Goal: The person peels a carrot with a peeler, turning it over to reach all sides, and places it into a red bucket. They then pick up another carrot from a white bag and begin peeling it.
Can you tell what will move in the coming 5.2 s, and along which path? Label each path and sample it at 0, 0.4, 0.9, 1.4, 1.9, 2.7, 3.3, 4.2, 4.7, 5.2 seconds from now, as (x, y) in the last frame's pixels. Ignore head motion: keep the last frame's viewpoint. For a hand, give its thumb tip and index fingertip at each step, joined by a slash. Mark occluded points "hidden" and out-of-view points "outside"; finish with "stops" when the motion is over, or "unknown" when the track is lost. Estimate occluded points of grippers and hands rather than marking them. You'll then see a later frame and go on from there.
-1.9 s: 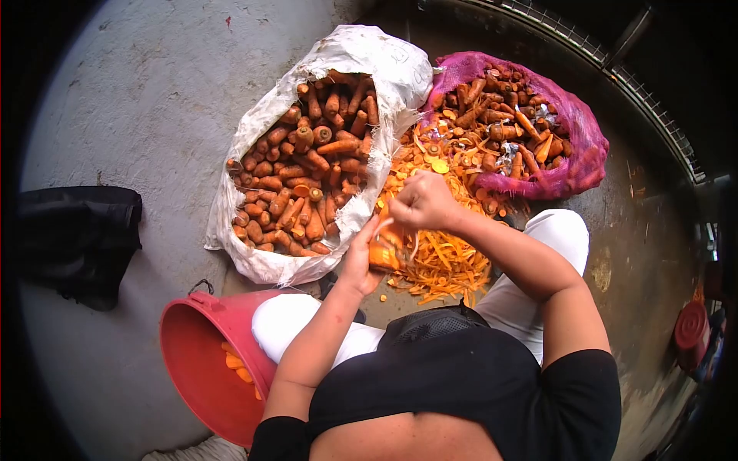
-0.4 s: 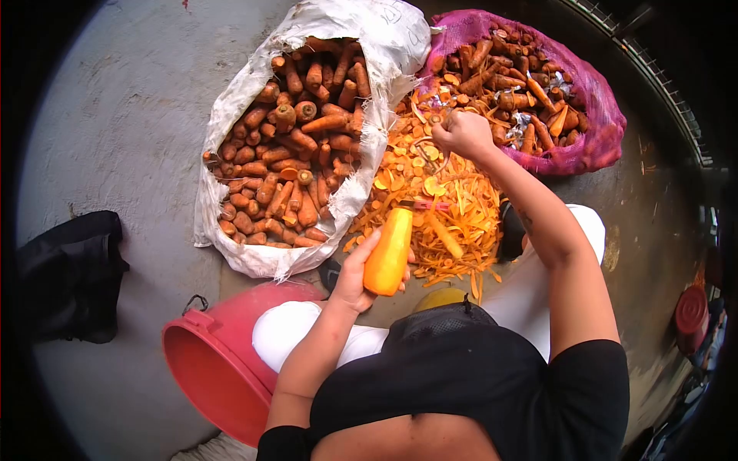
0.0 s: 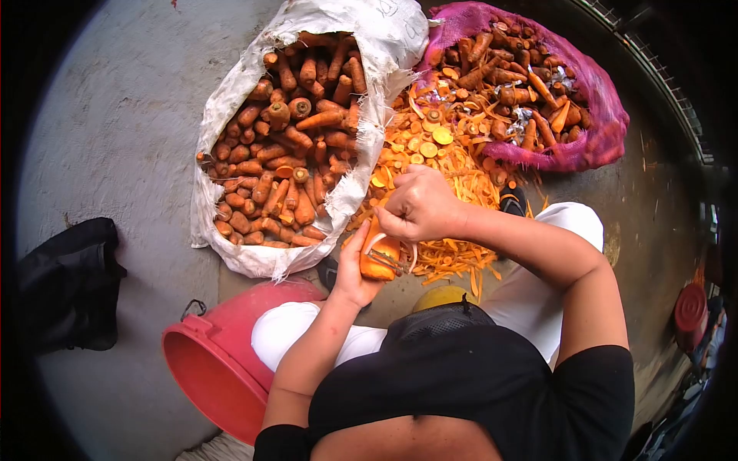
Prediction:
peeled carrot: (379, 254) (387, 257) (362, 237) (355, 226) (353, 235) (431, 267) (411, 258) (405, 260) stops
white peeler: (389, 250) (438, 122) (429, 167) (439, 169) stops
red-handled knife: (424, 205) (424, 205) (424, 205) (424, 205) (417, 189) (473, 229) (457, 276) (443, 266) (438, 267) (437, 269)
left hand: (359, 220)/(388, 219) (368, 232)/(405, 238) (334, 218)/(373, 217) (338, 212)/(355, 211) (329, 224)/(355, 220) (435, 298)/(415, 255) (395, 272)/(392, 258) (387, 270)/(389, 261) (393, 278)/(386, 257) (403, 273)/(386, 251)
right hand: (380, 213)/(406, 219) (435, 130)/(447, 141) (431, 172)/(439, 162) (426, 208)/(428, 199) (412, 196)/(411, 203) (465, 240)/(455, 229) (463, 285)/(455, 278) (451, 275)/(444, 266) (442, 275)/(443, 270) (442, 275)/(441, 269)

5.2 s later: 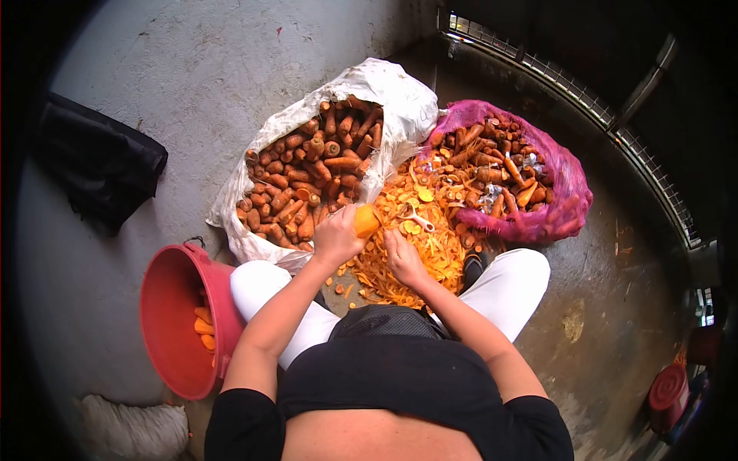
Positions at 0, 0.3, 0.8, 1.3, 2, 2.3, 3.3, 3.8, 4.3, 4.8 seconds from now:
peeled carrot: (363, 221) (365, 223) (362, 227) (357, 233) (354, 221) (359, 219) (351, 229) (359, 232) (361, 232) (348, 242)
red-handled knife: (383, 227) (383, 228) (381, 228) (378, 233) (401, 219) (377, 233) (409, 218) (373, 248) (375, 244) (408, 222)
left hand: (362, 232)/(356, 210) (363, 237)/(357, 213) (365, 247)/(366, 230) (346, 254)/(365, 240) (363, 236)/(355, 213) (369, 231)/(358, 210) (363, 252)/(359, 225) (361, 254)/(367, 224) (355, 253)/(367, 232) (341, 246)/(366, 232)
right hand: (386, 234)/(389, 241) (386, 233)/(389, 242) (386, 234)/(389, 242) (385, 244)/(386, 241) (400, 226)/(401, 236) (380, 245)/(384, 244) (410, 220)/(409, 227) (377, 257)/(390, 256) (379, 254)/(392, 254) (410, 222)/(407, 230)

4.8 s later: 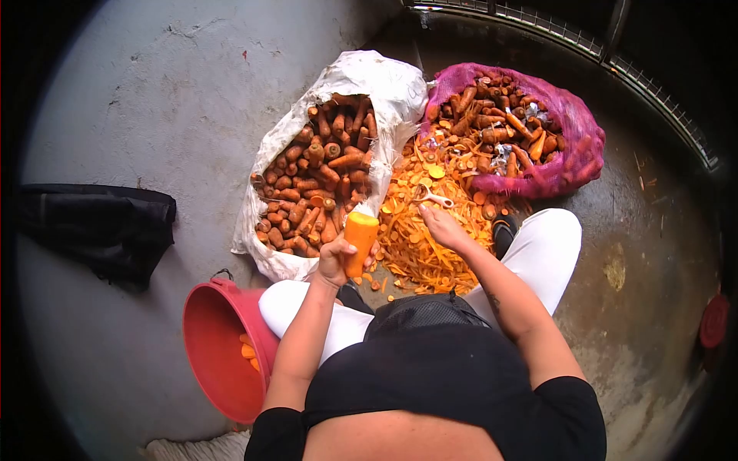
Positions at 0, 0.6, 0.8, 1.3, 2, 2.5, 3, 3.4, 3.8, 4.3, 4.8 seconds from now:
peeled carrot: (359, 242) (371, 241) (372, 245) (370, 253) (369, 246) (355, 238) (209, 286) hidden hidden hidden hidden
red-handled knife: (420, 205) (392, 243) (393, 247) (395, 240) (396, 229) (420, 216) (408, 223) (411, 225) (382, 198) (384, 190) (386, 184)
left hand: (351, 248)/(375, 228) (378, 264)/(383, 247) (376, 270)/(385, 250) (370, 289)/(385, 265) (377, 271)/(381, 254) (345, 229)/(361, 225) (193, 292)/(202, 277) (200, 256)/(206, 254) (266, 196)/(269, 197) (289, 201)/(286, 205) (283, 197)/(284, 203)
right hand: (420, 205)/(421, 213) (399, 251)/(407, 249) (400, 255)/(410, 253) (402, 244)/(412, 241) (400, 233)/(409, 234) (420, 204)/(421, 227) (401, 219)/(410, 233) (402, 233)/(412, 238) (378, 201)/(383, 199) (365, 180)/(368, 174) (363, 172)/(368, 176)

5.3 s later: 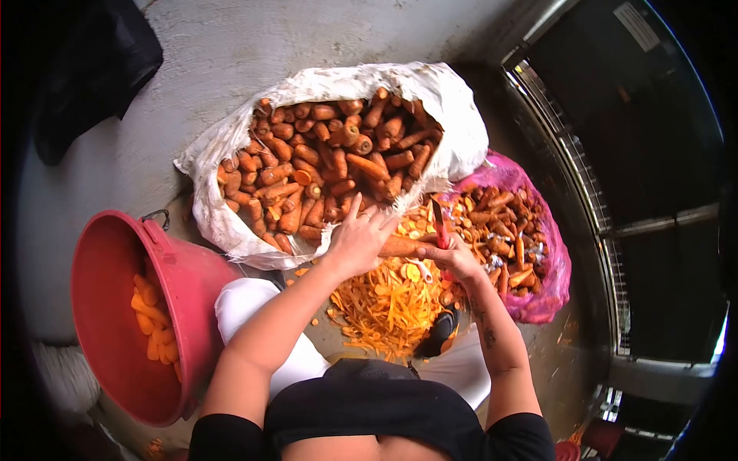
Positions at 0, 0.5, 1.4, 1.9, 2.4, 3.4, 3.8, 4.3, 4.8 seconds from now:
white peeler: (420, 263) (420, 263) (420, 263) (420, 263) (420, 263) (420, 263) (425, 246) (447, 233) (434, 260)
red-handled knife: (439, 227) (442, 252) (428, 240) (424, 242) (420, 244) (399, 280) (408, 285) stops
large unpeeled carrot: (400, 247) (391, 236) (388, 234) (385, 232) (382, 241) (351, 229) (355, 224) (373, 241) (398, 245)
left hand: (378, 253)/(397, 214) (375, 248)/(373, 228) (370, 245)/(370, 226) (363, 239)/(370, 224) (369, 253)/(365, 233) (362, 205)/(363, 220) (362, 200)/(366, 213) (381, 215)/(386, 230) (409, 227)/(418, 241)
right hand: (420, 250)/(415, 246) (439, 256)/(426, 267) (427, 248)/(418, 265) (424, 247)/(416, 266) (417, 250)/(412, 261) (417, 269)/(427, 266) (431, 252)/(433, 253) (459, 236)/(451, 257) (451, 239)/(451, 254)

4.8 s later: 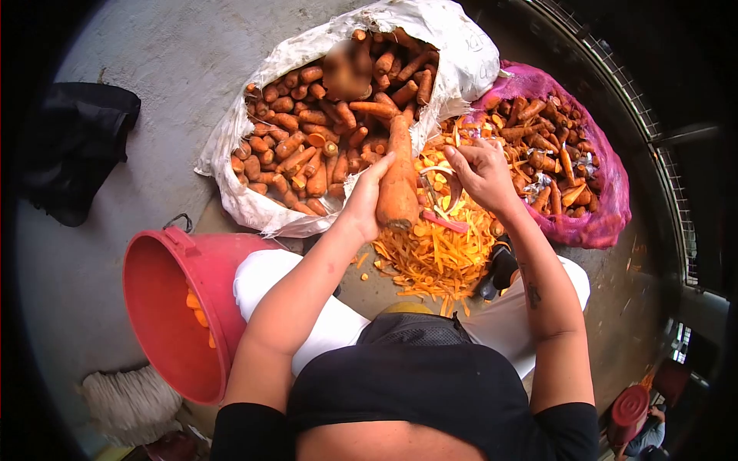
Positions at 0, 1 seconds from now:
white peeler: (442, 184) (427, 241)
large unpeeled carrot: (398, 176) (415, 226)
left hand: (391, 152)/(413, 166) (415, 197)/(432, 206)
right hand: (447, 155)/(457, 173) (434, 199)/(453, 210)

